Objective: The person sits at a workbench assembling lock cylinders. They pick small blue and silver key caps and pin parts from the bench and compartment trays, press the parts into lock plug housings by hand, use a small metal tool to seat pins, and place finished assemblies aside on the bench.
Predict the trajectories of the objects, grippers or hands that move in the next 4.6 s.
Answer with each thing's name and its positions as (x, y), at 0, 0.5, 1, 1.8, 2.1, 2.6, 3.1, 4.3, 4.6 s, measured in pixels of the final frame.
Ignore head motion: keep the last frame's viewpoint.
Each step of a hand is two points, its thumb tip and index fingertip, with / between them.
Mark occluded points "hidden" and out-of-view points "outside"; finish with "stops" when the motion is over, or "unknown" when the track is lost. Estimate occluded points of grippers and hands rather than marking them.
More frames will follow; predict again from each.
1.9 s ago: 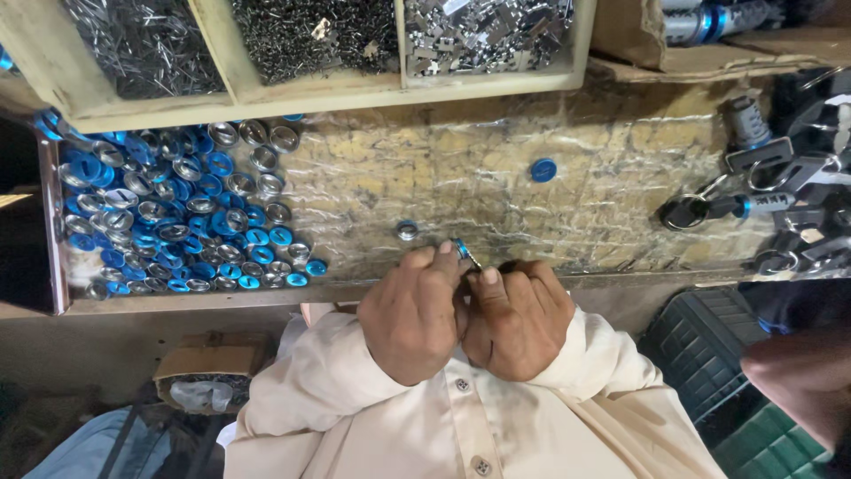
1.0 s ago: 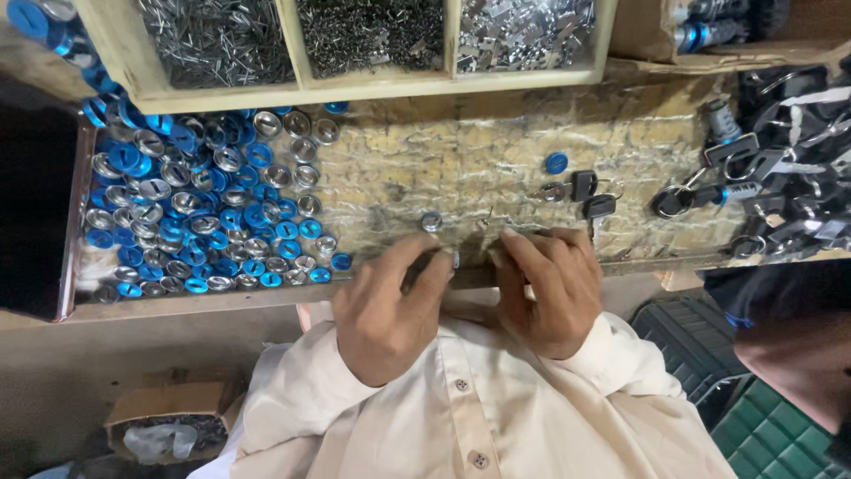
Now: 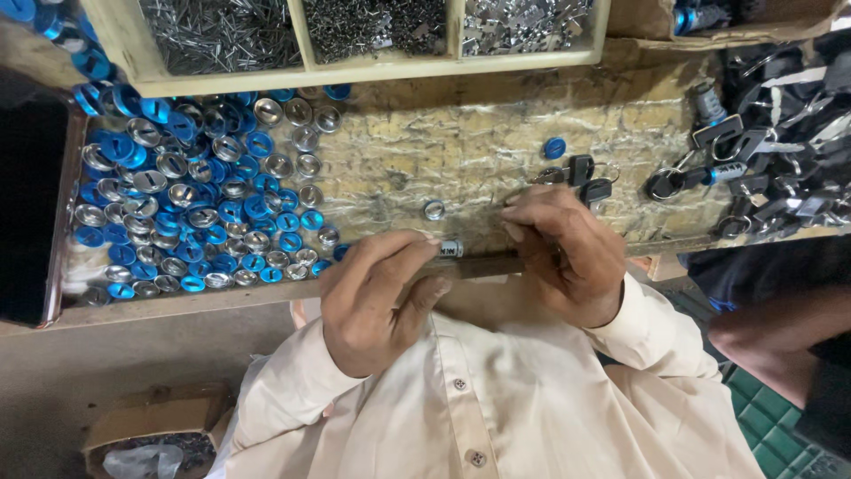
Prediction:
small metal shutter insert: hidden hidden (471, 346) (443, 321) (413, 327) (420, 300) (478, 301) (460, 320) (459, 304)
left hand: (446, 278)/(430, 246) (440, 273)/(426, 247) (488, 364)/(472, 347) (427, 323)/(438, 315) (405, 323)/(414, 324) (415, 298)/(413, 286) (472, 310)/(465, 299) (449, 320)/(449, 317) (449, 308)/(455, 300)
right hand: (520, 226)/(521, 212) (513, 233)/(517, 211) (504, 351)/(494, 345) (474, 215)/(466, 208) (502, 255)/(510, 245) (466, 218)/(467, 213) (503, 304)/(502, 292) (514, 223)/(503, 194) (536, 289)/(536, 276)

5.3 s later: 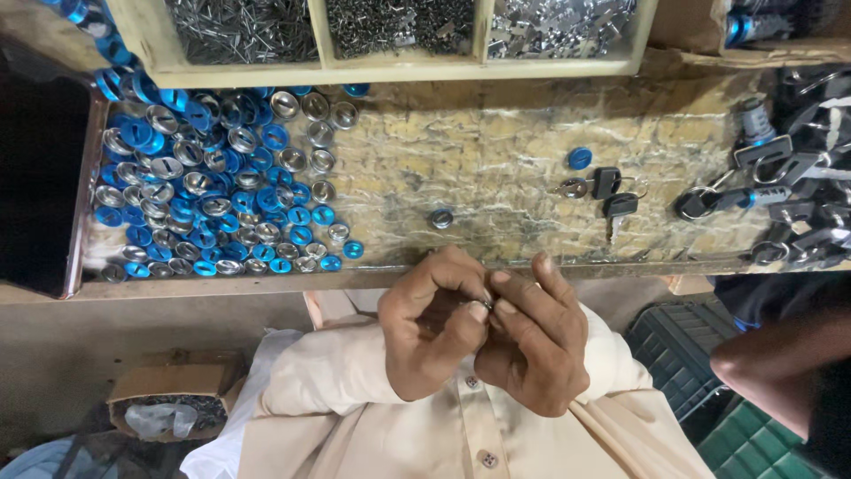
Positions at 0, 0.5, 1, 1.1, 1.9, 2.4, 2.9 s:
grey lock plug: hidden hidden (428, 260) (426, 261) (498, 323) (483, 345) (510, 314)
small metal shutter insert: (487, 305) (485, 310) (448, 328) (440, 327) (462, 312) (476, 338) hidden
left hand: (481, 311)/(483, 301) (473, 315)/(473, 311) (439, 329)/(441, 322) (432, 326)/(434, 318) (445, 318)/(453, 322) (460, 357)/(453, 345) (514, 346)/(496, 299)
right hand: (506, 310)/(516, 301) (505, 308)/(507, 288) (463, 266)/(441, 232) (467, 270)/(438, 235) (491, 319)/(506, 278) (488, 342)/(497, 319) (503, 304)/(526, 291)

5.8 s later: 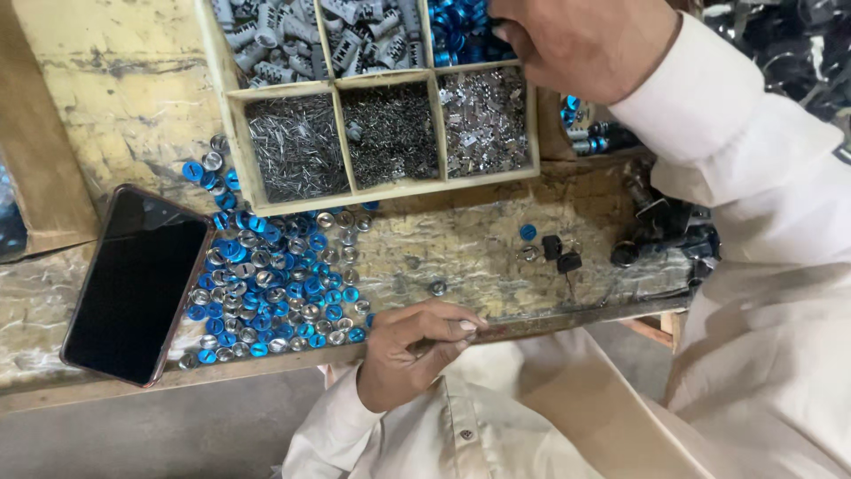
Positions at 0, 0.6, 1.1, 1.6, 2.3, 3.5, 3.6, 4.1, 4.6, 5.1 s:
grey lock plug: (471, 331) (454, 332) (439, 333) (426, 331) (437, 330) (441, 330) (441, 334) (457, 328) (459, 327) (448, 327)
blue slotted cap: hidden hidden (459, 353) hidden hidden hidden hidden (490, 329) stops
left hand: (466, 340)/(462, 337) (465, 342)/(467, 334) (436, 344)/(428, 340) (432, 344)/(421, 334) (445, 338)/(433, 334) (445, 340)/(435, 337) (448, 339)/(437, 338) (463, 334)/(450, 336) (461, 335)/(453, 337) (453, 337)/(442, 336)

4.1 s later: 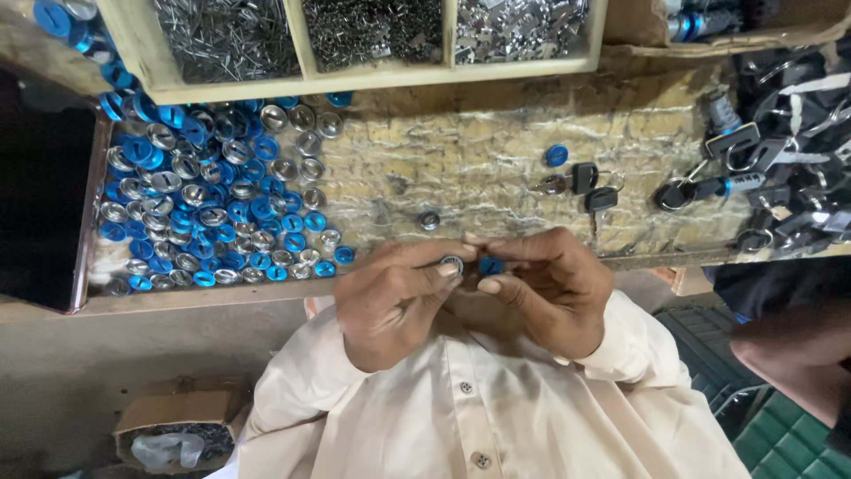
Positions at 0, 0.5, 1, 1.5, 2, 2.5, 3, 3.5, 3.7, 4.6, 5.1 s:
grey lock plug: (451, 266) (453, 265) (438, 264) (453, 271) (461, 328) (466, 321) (437, 279) (440, 290) hidden hidden (653, 159)
pair of black-headed keys on a ring: (593, 189) (593, 189) (593, 189) (593, 189) (593, 189) (601, 186) (525, 204) (521, 316) (502, 307) (517, 300) (687, 152)
blue slotted cap: (489, 266) (500, 261) (499, 268) (478, 276) (482, 320) (474, 324) (448, 273) (459, 288) (457, 288) hidden hidden
left hand: (458, 273)/(441, 276) (455, 274)/(445, 277) (444, 275)/(432, 275) (450, 274)/(445, 269) (476, 321)/(471, 263) (473, 331)/(477, 312) (442, 280)/(442, 258) (448, 285)/(445, 263) (450, 291)/(450, 265) (462, 314)/(482, 279) (466, 315)/(447, 244)
right hand: (499, 281)/(504, 249) (507, 273)/(509, 245) (500, 276)/(490, 234) (493, 289)/(492, 262) (485, 307)/(487, 300) (601, 206)/(636, 163) (525, 215)/(533, 189) (525, 323)/(521, 285) (509, 321)/(516, 299) (514, 319)/(502, 260) (724, 208)/(754, 172)

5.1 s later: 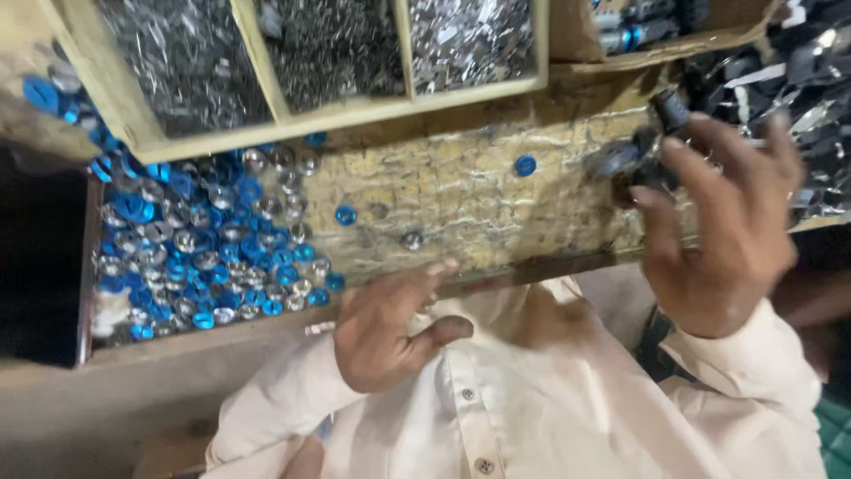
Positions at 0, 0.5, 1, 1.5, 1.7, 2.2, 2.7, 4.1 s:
grey lock plug: (614, 160) (635, 138) (635, 138) (635, 138) (635, 138) (635, 138) (601, 140) (489, 280)
pair of black-headed keys on a ring: (648, 149) (655, 119) (655, 119) (655, 119) (655, 119) (652, 116) (642, 127) (477, 299)
blue slotted cap: hidden hidden (638, 126) (638, 126) (638, 126) (638, 126) (621, 127) hidden
grey lock plug: hidden hidden (409, 338) (436, 321) (430, 323) (432, 309) (449, 308) (431, 302)
blue slotted cap: hidden hidden (415, 334) (444, 315) (436, 318) (446, 308) (453, 306) (438, 297)
blue-capped lock plug with black keys: (675, 179) (675, 179) (675, 179) (626, 193) (632, 187) stops
left hand: (459, 326)/(431, 260) (454, 315)/(432, 266) (398, 342)/(430, 331) (442, 325)/(446, 301) (439, 324)/(443, 301) (446, 311)/(449, 287) (460, 315)/(461, 286) (451, 305)/(420, 291)

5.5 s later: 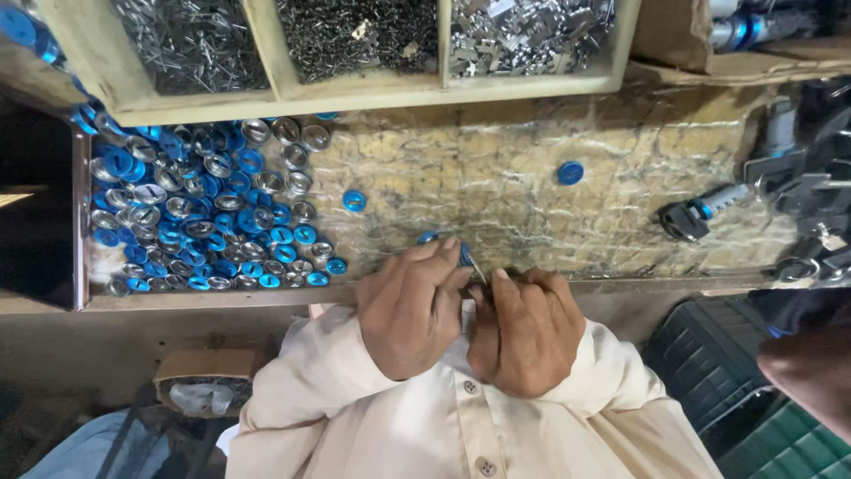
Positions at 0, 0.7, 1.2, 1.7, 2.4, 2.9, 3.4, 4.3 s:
pair of black-headed keys on a ring: (487, 283) (590, 223) stops
grey lock plug: (455, 259) (456, 268) (485, 338) (498, 322) (507, 301) (478, 282) (475, 281) (423, 319)
blue slotted cap: (464, 253) (567, 192) (555, 196) stops
left hand: (456, 268)/(450, 249) (458, 282)/(453, 254) (454, 334)/(450, 310) (465, 345)/(436, 303) (477, 322)/(475, 318) (473, 290)/(464, 296) (469, 287)/(457, 285) (430, 318)/(420, 313)
right hand: (487, 293)/(498, 272) (576, 227)/(593, 198) (516, 348)/(524, 292) (509, 326)/(506, 297) (485, 299)/(515, 280) unknown

